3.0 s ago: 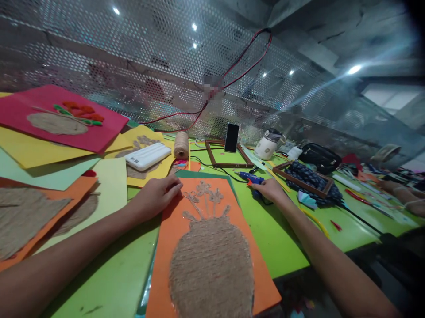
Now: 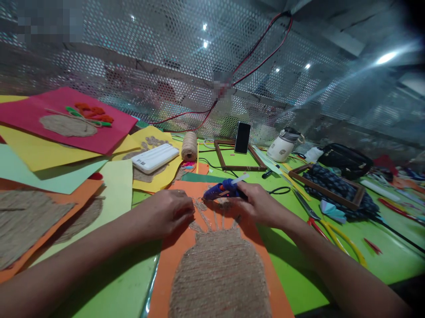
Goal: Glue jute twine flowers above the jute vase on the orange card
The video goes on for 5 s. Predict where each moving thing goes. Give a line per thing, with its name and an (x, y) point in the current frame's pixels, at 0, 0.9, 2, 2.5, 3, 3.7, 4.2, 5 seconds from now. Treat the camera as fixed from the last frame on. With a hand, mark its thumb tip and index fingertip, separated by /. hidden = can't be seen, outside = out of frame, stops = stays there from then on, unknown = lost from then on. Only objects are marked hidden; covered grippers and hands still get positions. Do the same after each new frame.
blue hot glue gun: (224, 190) (224, 190) (242, 179) (280, 161) (273, 167) (264, 174) stops
left hand: (194, 213)/(191, 220) (195, 213)/(189, 221) (195, 214)/(189, 222) (188, 202)/(186, 204) (184, 191)/(179, 197) (157, 168)/(152, 171) (141, 171)/(136, 179) (190, 134)/(195, 136)
right hand: (229, 199)/(228, 198) (229, 200)/(230, 199) (241, 189)/(237, 186) (276, 166)/(272, 157) unknown

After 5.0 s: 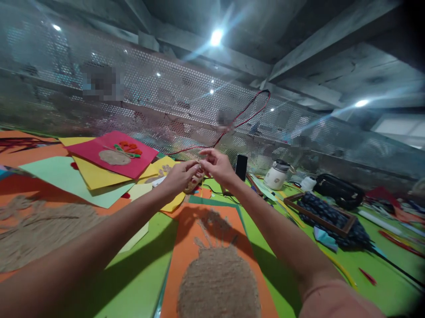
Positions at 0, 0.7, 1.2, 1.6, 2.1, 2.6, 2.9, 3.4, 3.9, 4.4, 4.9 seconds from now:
spool of jute twine: (195, 179) (192, 180) (212, 154) (204, 171) (198, 171) (203, 174) stops
strand of jute twine: (201, 164) hidden hidden hidden (165, 106) (187, 182) (195, 195) (205, 205) (194, 217) (203, 213) (204, 214)
left hand: (202, 166)/(204, 167) (194, 168)/(194, 173) unknown
right hand: (197, 161)/(200, 157) (198, 180)/(192, 173) (210, 169)/(206, 157) (210, 167)/(201, 160) (209, 164)/(204, 161) (214, 179)/(207, 177) (203, 196)/(197, 197) (205, 213)/(208, 215) (201, 210)/(207, 213) (205, 210)/(207, 211) (206, 207)/(209, 208)

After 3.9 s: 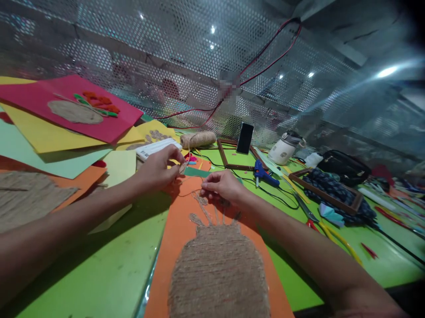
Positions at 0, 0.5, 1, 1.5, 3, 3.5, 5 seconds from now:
strand of jute twine: (188, 192) (199, 187) (200, 189) (199, 189) (198, 188) (199, 188) (201, 193)
left hand: (179, 167)/(181, 162) (195, 187)/(197, 194) (195, 195)/(191, 203) (193, 195)/(191, 202) (195, 188)/(200, 192) (196, 183)/(198, 179) (197, 194)/(195, 200)
right hand: (196, 184)/(204, 187) (201, 183)/(204, 186) (203, 180)/(207, 182) (201, 184)/(204, 187) (204, 186)/(203, 190) (204, 189)/(204, 193) (208, 192)/(203, 198)

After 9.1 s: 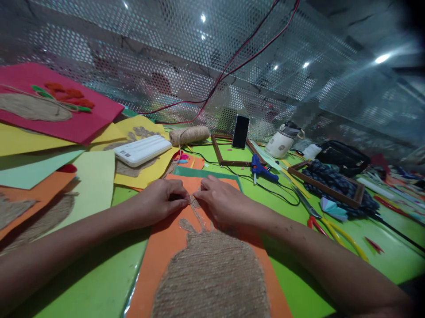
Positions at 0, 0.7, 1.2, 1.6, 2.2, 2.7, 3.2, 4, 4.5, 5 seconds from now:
strand of jute twine: (192, 197) (191, 197) (191, 199) (192, 198) (192, 199) (192, 195) (193, 192) (195, 188) (172, 199) (189, 193)
left hand: (188, 200)/(188, 205) (188, 200)/(186, 206) (188, 198)/(185, 203) (186, 198)/(187, 200) (187, 198)/(189, 202) (189, 193)/(188, 198) (189, 186)/(193, 187) (194, 185)/(197, 186) (174, 144)/(169, 139) (189, 214)/(188, 213)
right hand: (206, 207)/(204, 208) (202, 195)/(195, 200) (200, 198)/(196, 202) (205, 205)/(205, 209) (198, 201)/(201, 209) (197, 204)/(199, 208) (203, 205)/(201, 208) stops

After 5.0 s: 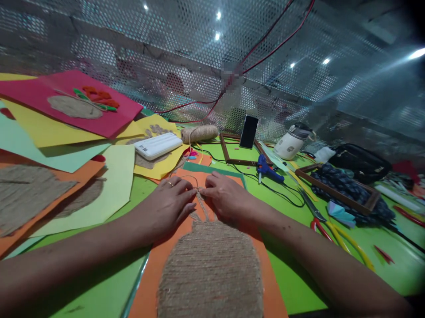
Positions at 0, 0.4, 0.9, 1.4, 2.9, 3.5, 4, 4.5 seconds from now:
strand of jute twine: (197, 185) (200, 185) (203, 183) (199, 184) (203, 187) (202, 187) (202, 186) (202, 176)
left hand: (196, 203)/(194, 203) (199, 203)/(197, 200) (194, 204)/(192, 208) (198, 203)/(196, 206) (199, 197)/(202, 197) (199, 196)/(204, 194) (200, 200)/(201, 199) (198, 200)/(202, 195)
right hand: (206, 198)/(208, 201) (205, 198)/(208, 203) (208, 190)/(206, 193) (205, 189)/(202, 194) (204, 185)/(206, 188) (204, 185)/(205, 189) (204, 181)/(204, 185) (250, 165)/(247, 167)

